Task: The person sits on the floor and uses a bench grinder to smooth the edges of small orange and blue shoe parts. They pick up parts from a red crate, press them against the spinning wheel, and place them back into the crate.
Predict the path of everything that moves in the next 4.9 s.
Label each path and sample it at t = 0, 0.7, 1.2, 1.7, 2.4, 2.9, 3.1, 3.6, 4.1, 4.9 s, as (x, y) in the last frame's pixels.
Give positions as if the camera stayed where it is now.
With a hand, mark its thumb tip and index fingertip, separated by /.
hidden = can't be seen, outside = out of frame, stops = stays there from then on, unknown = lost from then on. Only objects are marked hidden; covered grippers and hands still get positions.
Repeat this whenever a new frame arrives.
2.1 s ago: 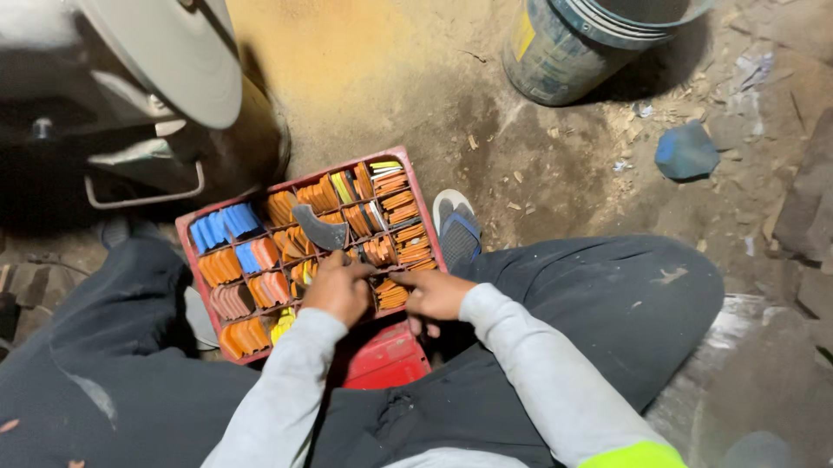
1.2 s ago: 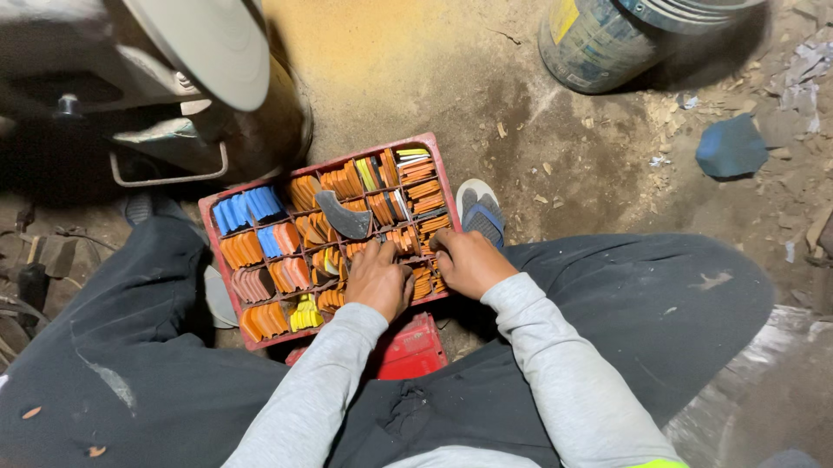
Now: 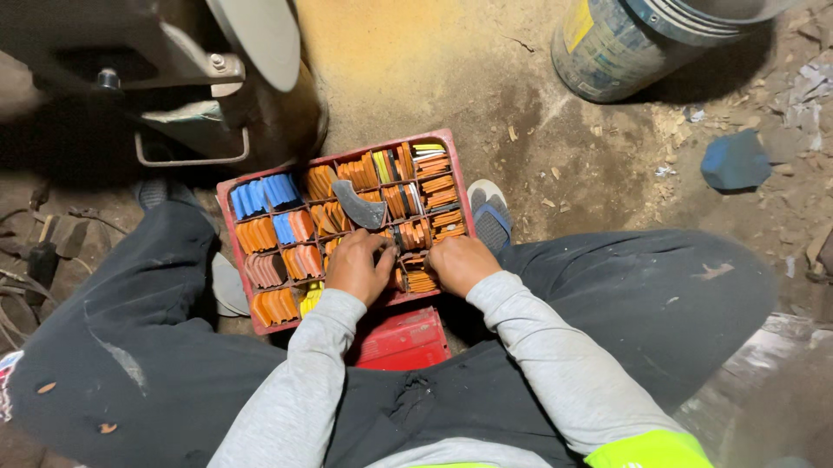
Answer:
orange curved shoe part: hidden hidden (403, 231) (388, 224) (373, 166) (387, 173) (387, 173) (387, 173) (387, 173) hidden
pink-faced orange curved shoe parts: hidden hidden hidden hidden hidden hidden hidden (421, 253) (417, 192) (377, 181)
left hand: (391, 250)/(385, 244) (370, 239)/(367, 232) (382, 223)/(388, 195) (365, 205)/(376, 190) (419, 269)/(420, 261) (410, 273)/(410, 271) (409, 276)/(408, 275) (411, 262)/(405, 253) (405, 241)/(405, 226) (370, 222)/(370, 213)
right hand: (441, 267)/(443, 270) (441, 268)/(443, 258) (437, 235)/(436, 239) (397, 252)/(407, 230) (396, 183)/(387, 169) (447, 227)/(450, 199) (467, 228)/(470, 211) (443, 228)/(451, 244) (415, 216)/(427, 204) (399, 203)/(389, 180)

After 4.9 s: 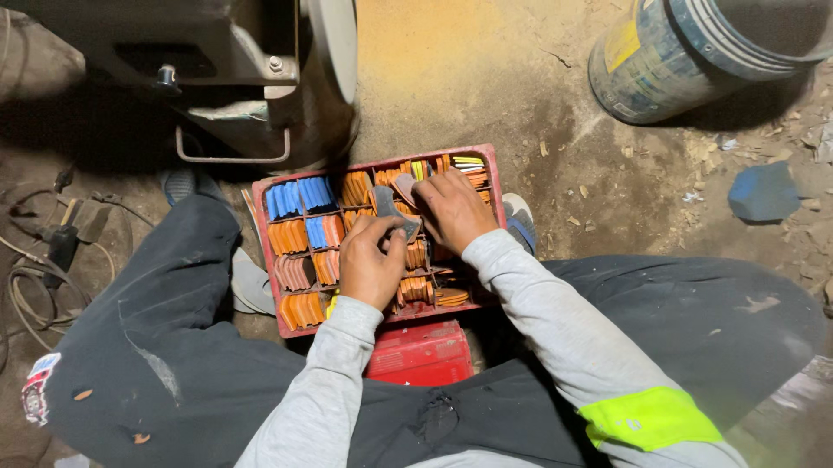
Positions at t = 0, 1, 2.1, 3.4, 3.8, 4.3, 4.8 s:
orange curved shoe part: hidden hidden (419, 244) (420, 254) (420, 256) (413, 256) (415, 262)
pink-faced orange curved shoe parts: (407, 190) (410, 192) (427, 230) (442, 235) (432, 232) (469, 207) (456, 216)
left hand: (400, 232)/(400, 223) (393, 224)/(393, 214) (405, 217)/(410, 192) (400, 214)/(411, 206) (407, 216)/(414, 208) (399, 219)/(408, 202) (403, 223)/(415, 203)
right hand: (427, 213)/(419, 190) (434, 219)/(431, 190) (438, 261)/(444, 244) (466, 232)/(454, 225) (447, 258)/(446, 238) (484, 214)/(483, 206) (472, 220)/(474, 216)

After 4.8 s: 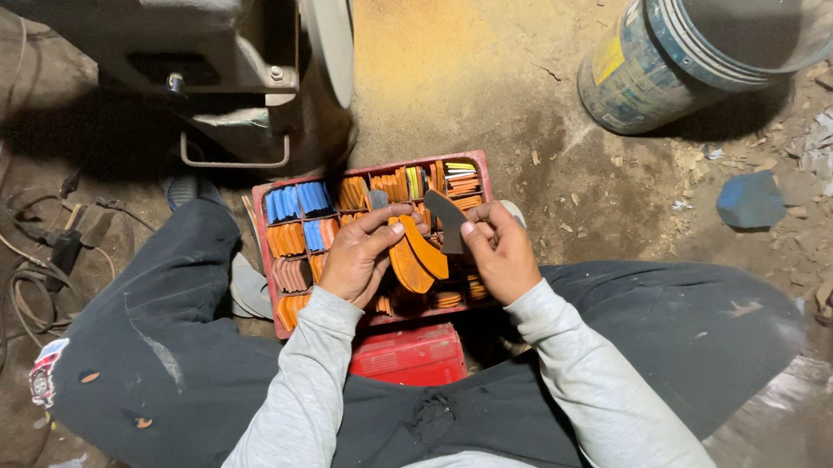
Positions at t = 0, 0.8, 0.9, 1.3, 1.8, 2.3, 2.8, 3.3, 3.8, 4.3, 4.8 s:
orange curved shoe part: (409, 265) (403, 257) (404, 258) (405, 247) (405, 246) (403, 196) hidden hidden hidden hidden hidden
pink-faced orange curved shoe parts: (448, 221) (414, 234) (416, 232) (409, 244) (408, 242) (401, 186) (400, 190) (412, 193) stops
left hand: (397, 227)/(409, 209) (392, 223)/(399, 206) (393, 220)/(397, 206) (395, 221)/(399, 210) (387, 213)/(396, 206) (352, 198)/(354, 188) (420, 246)/(419, 241) (434, 288)/(435, 284) (433, 310)/(439, 300) (433, 309)/(430, 302) (434, 307)/(428, 302)
right hand: (464, 225)/(466, 221) (423, 264)/(427, 245) (431, 254)/(428, 241) (414, 274)/(418, 250) (410, 277)/(422, 245) (421, 213)/(421, 191) (424, 206)/(420, 176) (489, 286)/(489, 270) (492, 284)/(494, 271) (489, 284)/(489, 269) (483, 281)/(481, 267)

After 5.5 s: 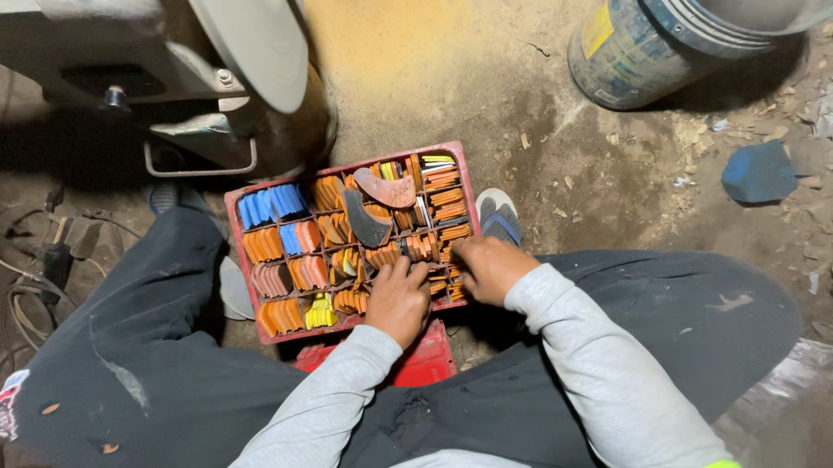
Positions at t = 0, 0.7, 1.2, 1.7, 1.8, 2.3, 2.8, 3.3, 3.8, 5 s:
orange curved shoe part: hidden hidden hidden hidden hidden hidden hidden hidden (387, 180) (382, 257)
pink-faced orange curved shoe parts: (387, 190) (387, 190) (387, 190) (387, 190) (387, 190) (387, 190) (387, 190) (373, 180) (384, 177) hidden
brown and orange curved shoe parts: hidden hidden hidden (457, 231) (444, 228) (411, 234) (396, 236) (377, 179) (392, 174) (395, 230)
left hand: (426, 299)/(422, 294) (421, 298)/(420, 282) (388, 252)/(388, 246) (402, 252)/(398, 233) (411, 247)/(410, 219) (398, 242)/(401, 198) (374, 218)/(389, 199) (356, 215)/(360, 199) (360, 204)/(354, 181) (369, 213)/(381, 202)
right hand: (468, 275)/(462, 256) (433, 289)/(434, 282) (442, 285)/(442, 282) (486, 229)/(488, 220) (478, 225)/(476, 224) (442, 240)/(429, 225) (402, 264)/(416, 239) (404, 209)/(391, 181) (395, 211)/(410, 184) (413, 259)/(414, 242)

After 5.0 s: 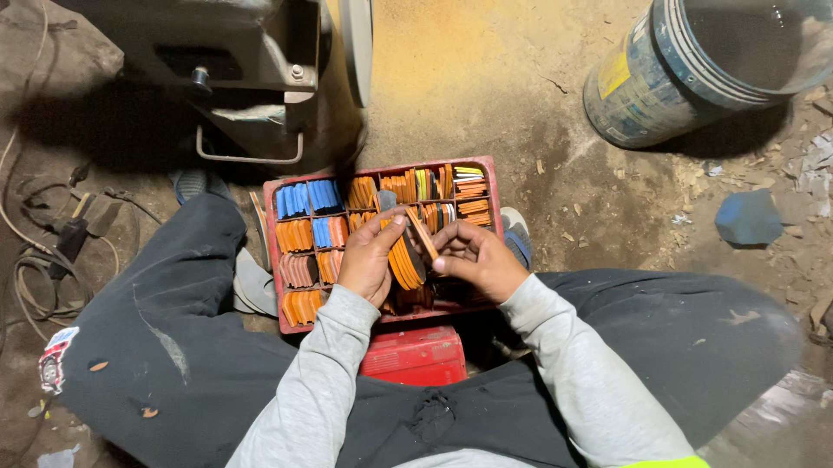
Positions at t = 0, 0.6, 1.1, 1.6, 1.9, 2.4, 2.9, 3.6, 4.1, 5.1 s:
orange curved shoe part: (404, 261) (386, 251) (393, 253) (393, 259) (391, 256) (385, 249) (388, 243) (390, 259) (390, 260) (378, 251)
brown and orange curved shoe parts: (422, 235) (422, 190) (426, 199) (426, 199) (426, 199) hidden hidden hidden hidden hidden
left hand: (397, 218)/(407, 209) (372, 208)/(383, 198) (385, 210)/(393, 198) (389, 215)/(397, 203) (383, 214)/(396, 199) (366, 211)/(379, 201) (370, 204)/(389, 195) (381, 211)/(389, 207) (378, 211)/(389, 203) (360, 211)/(377, 200)
right hand: (437, 264)/(437, 248) (436, 224)/(436, 201) (405, 265)/(417, 253) (434, 243)/(429, 239) (414, 266)/(427, 243) (431, 217)/(431, 196) (406, 266)/(416, 249) (424, 245)/(418, 242) (414, 269)/(415, 250) (434, 211)/(431, 184)

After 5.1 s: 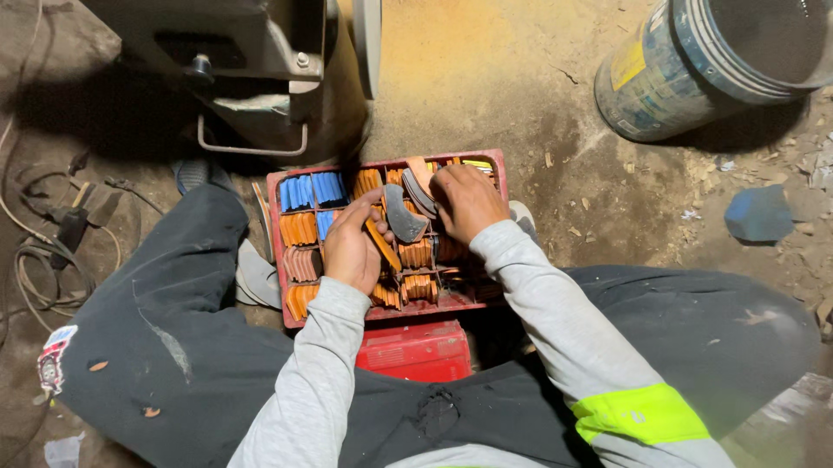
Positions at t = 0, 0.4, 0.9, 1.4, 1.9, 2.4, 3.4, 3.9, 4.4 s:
orange curved shoe part: (383, 244) (390, 243) (393, 246) (400, 248) (417, 255) (425, 260) (373, 229) (391, 235) (398, 237)
slim orange curved shoe part: hidden hidden hidden (479, 269) (456, 235) (438, 253) (377, 225) (395, 231) (402, 233)
left hand: (365, 203)/(382, 191) (375, 202)/(388, 194) (385, 203)/(399, 196) (395, 208)/(406, 203) (408, 213)/(423, 205) (417, 214)/(434, 207) (344, 193)/(356, 182) (368, 196)/(383, 187) (379, 197)/(392, 188)
right hand: (441, 204)/(437, 176) (470, 282)/(471, 279) (465, 280)/(470, 283) (507, 263)/(517, 256) (484, 247)/(491, 245) (456, 262)/(457, 268) (474, 270)/(472, 261) (461, 293)/(449, 272) (472, 293)/(464, 268)

